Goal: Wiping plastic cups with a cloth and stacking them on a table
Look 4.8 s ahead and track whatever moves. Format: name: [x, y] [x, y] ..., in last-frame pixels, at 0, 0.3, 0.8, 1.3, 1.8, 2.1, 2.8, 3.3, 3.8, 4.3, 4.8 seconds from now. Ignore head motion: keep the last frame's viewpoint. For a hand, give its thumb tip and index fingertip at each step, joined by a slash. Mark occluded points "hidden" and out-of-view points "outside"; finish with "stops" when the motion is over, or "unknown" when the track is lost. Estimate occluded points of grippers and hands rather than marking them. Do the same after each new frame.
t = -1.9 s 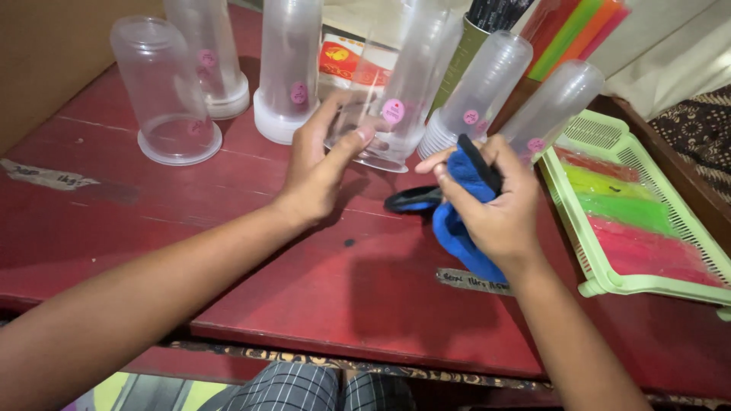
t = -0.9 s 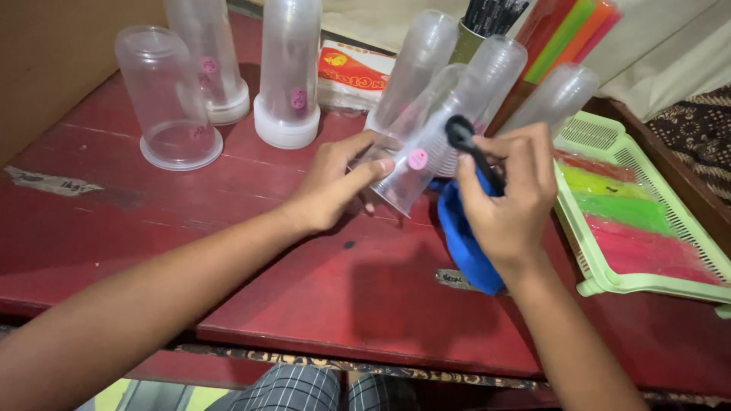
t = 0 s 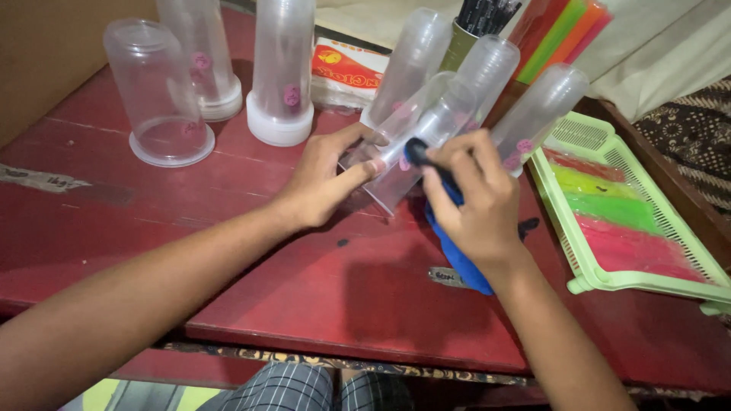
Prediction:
clear plastic cup with pink sticker: [412, 142] [413, 149] [414, 145] [401, 123] [414, 150] [419, 162] [412, 136] [407, 122] [419, 147] [427, 163] [407, 123]
blue cloth with black trim: [455, 223] [472, 210] [469, 211] [469, 240] [456, 224] [473, 211] [456, 229] [462, 235] [465, 238] [465, 217] [458, 212]
left hand: [380, 170]/[383, 151] [384, 177]/[384, 156] [383, 174]/[384, 148] [370, 149]/[379, 136] [385, 186]/[384, 151] [388, 194]/[390, 159] [379, 162]/[384, 139] [362, 138]/[378, 136] [383, 163]/[388, 130] [402, 219]/[404, 150] [387, 164]/[384, 121]
right hand: [427, 164]/[429, 157] [471, 140]/[480, 117] [465, 144]/[464, 130] [399, 193]/[389, 188] [430, 164]/[426, 150] [492, 131]/[490, 120] [419, 176]/[410, 158] [404, 190]/[390, 185] [403, 199]/[389, 194] [464, 154]/[453, 137] [453, 152]/[440, 124]

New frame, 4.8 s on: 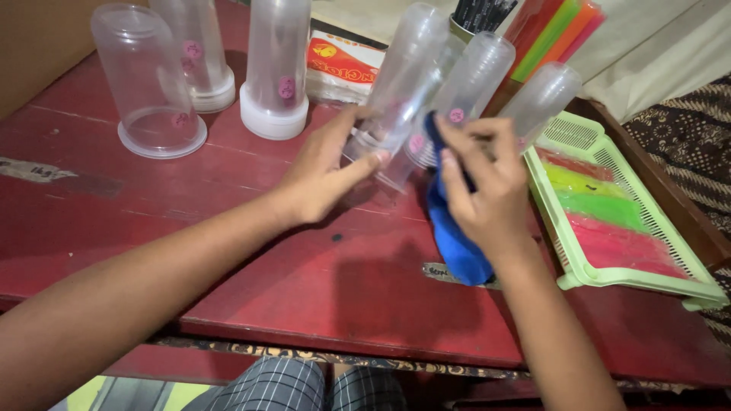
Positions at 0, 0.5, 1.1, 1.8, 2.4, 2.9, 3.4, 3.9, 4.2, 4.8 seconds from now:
clear plastic cup with pink sticker: [404, 118] [402, 107] [425, 149] [394, 115] [420, 143] [423, 152] [420, 123] [426, 122] [441, 147] [432, 124]
blue cloth with black trim: [453, 208] [452, 228] [466, 209] [437, 218] [453, 218] [466, 209] [446, 233] [461, 212] [475, 202] [448, 207]
left hand: [383, 159]/[381, 116] [379, 149]/[378, 116] [391, 189]/[399, 139] [366, 135]/[383, 117] [388, 184]/[392, 137] [397, 219]/[394, 135] [399, 204]/[386, 97] [400, 202]/[392, 102] [397, 219]/[408, 126] [398, 201]/[402, 99]
right hand: [450, 148]/[438, 120] [416, 171]/[391, 158] [483, 132]/[470, 101] [422, 163]/[409, 136] [441, 155]/[424, 130] [491, 130]/[488, 86] [402, 184]/[382, 164] [474, 141]/[467, 121] [531, 117]/[528, 100] [444, 160]/[452, 143]

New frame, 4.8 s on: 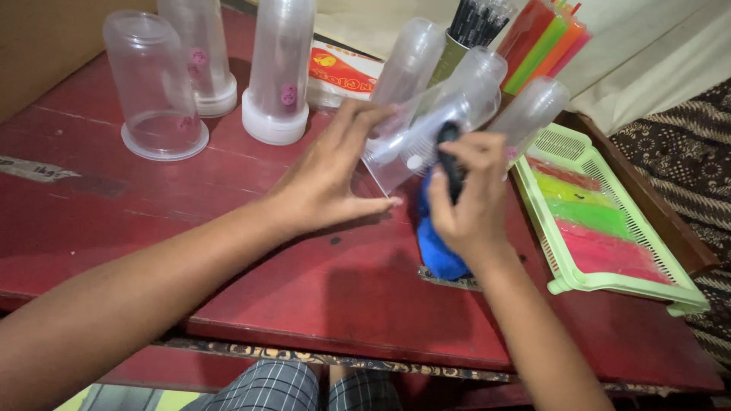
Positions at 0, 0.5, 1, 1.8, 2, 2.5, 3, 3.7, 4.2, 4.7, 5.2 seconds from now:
clear plastic cup with pink sticker: [428, 131] [431, 127] [432, 132] [418, 129] [415, 125] [425, 138] [423, 138] [411, 118] [411, 122] [403, 113] [406, 111]
blue cloth with black trim: [443, 211] [441, 228] [458, 210] [430, 235] [431, 217] [453, 204] [456, 204] [430, 228] [450, 207] [428, 221] [447, 203]
left hand: [394, 205]/[400, 108] [396, 202]/[395, 106] [395, 204]/[398, 111] [385, 190]/[387, 111] [388, 198]/[386, 108] [392, 206]/[397, 115] [394, 208]/[396, 118] [387, 189]/[375, 111] [392, 190]/[375, 109] [391, 176]/[368, 105] [395, 185]/[370, 105]
right hand: [439, 166]/[447, 150] [424, 175]/[411, 158] [503, 140]/[503, 116] [400, 192]/[379, 168] [437, 161]/[417, 134] [485, 142]/[484, 100] [491, 139]/[506, 99] [417, 179]/[387, 159] [444, 156]/[472, 105] [405, 181]/[402, 143] [479, 143]/[481, 96]

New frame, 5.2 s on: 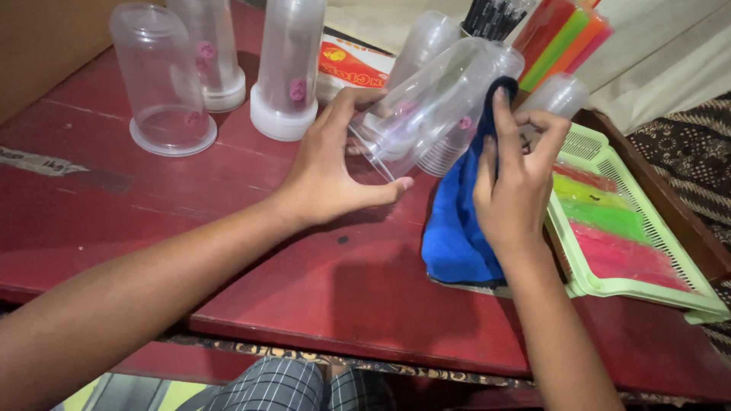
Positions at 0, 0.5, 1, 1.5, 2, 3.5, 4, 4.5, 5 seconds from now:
clear plastic cup with pink sticker: [420, 106] [418, 109] [417, 116] [422, 132] [424, 131] [420, 113] [429, 127] [443, 143] [430, 119]
blue cloth with black trim: [460, 202] [431, 220] [447, 206] [441, 213] [457, 201] [424, 226] [428, 227] [462, 206] [426, 222]
left hand: [407, 183]/[383, 100] [403, 181]/[379, 100] [405, 184]/[383, 108] [403, 194]/[392, 116] [403, 198]/[396, 113] [402, 189]/[387, 103] [388, 196]/[404, 104] [380, 190]/[419, 119] [395, 187]/[400, 89]
right hand: [495, 141]/[499, 91] [419, 175]/[401, 149] [468, 149]/[450, 112] [446, 170]/[426, 128] [501, 154]/[492, 92] [413, 193]/[389, 155] [425, 186]/[392, 162] [516, 144]/[515, 96] [418, 189]/[391, 157]

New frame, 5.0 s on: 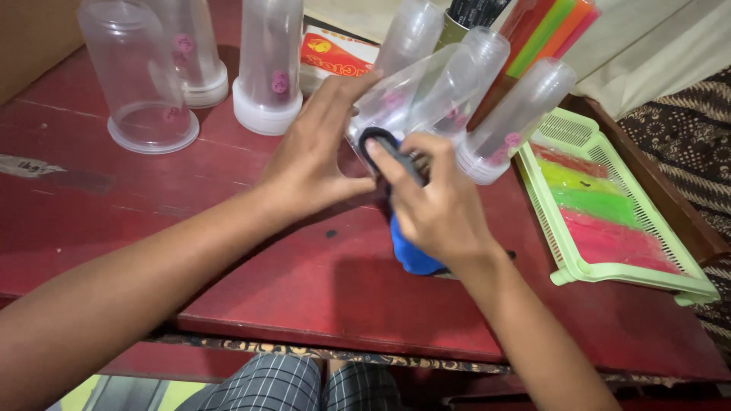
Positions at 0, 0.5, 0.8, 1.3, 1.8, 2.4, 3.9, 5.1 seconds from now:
clear plastic cup with pink sticker: [411, 107] [412, 111] [409, 108] [412, 109] [409, 107] [410, 110] [412, 124] [411, 120]
blue cloth with black trim: [411, 212] [438, 191] [421, 204] [433, 190] [410, 208] [433, 190] [438, 186] [429, 191]
left hand: [379, 178]/[379, 77] [387, 183]/[387, 88] [387, 177]/[381, 87] [385, 179]/[384, 89] [385, 176]/[378, 86] [382, 181]/[383, 90] [384, 188]/[388, 101] [369, 178]/[387, 88]
right hand: [403, 179]/[374, 147] [462, 133]/[478, 82] [411, 170]/[398, 125] [468, 142]/[449, 92] [405, 170]/[377, 140] [458, 147]/[447, 93] [481, 137]/[483, 76] [466, 126]/[463, 106]

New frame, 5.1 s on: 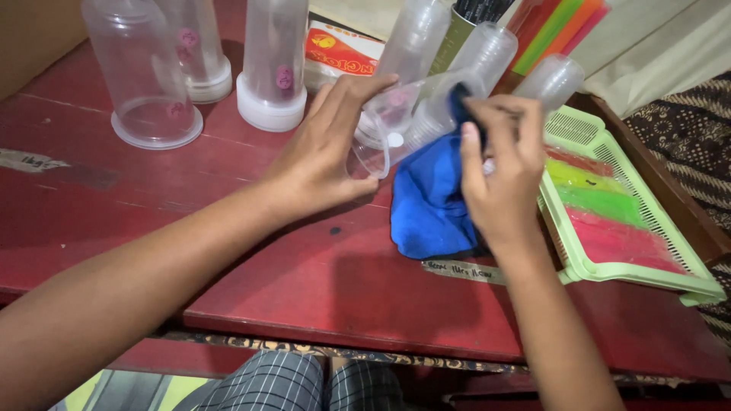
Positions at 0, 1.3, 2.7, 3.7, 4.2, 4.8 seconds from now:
clear plastic cup with pink sticker: [417, 116] [421, 127] [414, 129] [425, 134] [427, 116] [438, 122]
blue cloth with black trim: [434, 188] [416, 208] [407, 216] [440, 189] [408, 216] [443, 184]
left hand: [373, 175]/[393, 83] [402, 189]/[395, 109] [386, 179]/[386, 103] [400, 211]/[394, 93] [394, 189]/[397, 92] [393, 197]/[412, 99]
right hand: [472, 123]/[470, 102] [413, 163]/[414, 142] [396, 169]/[392, 151] [506, 123]/[510, 114] [409, 177]/[390, 166] [529, 111]/[536, 100]

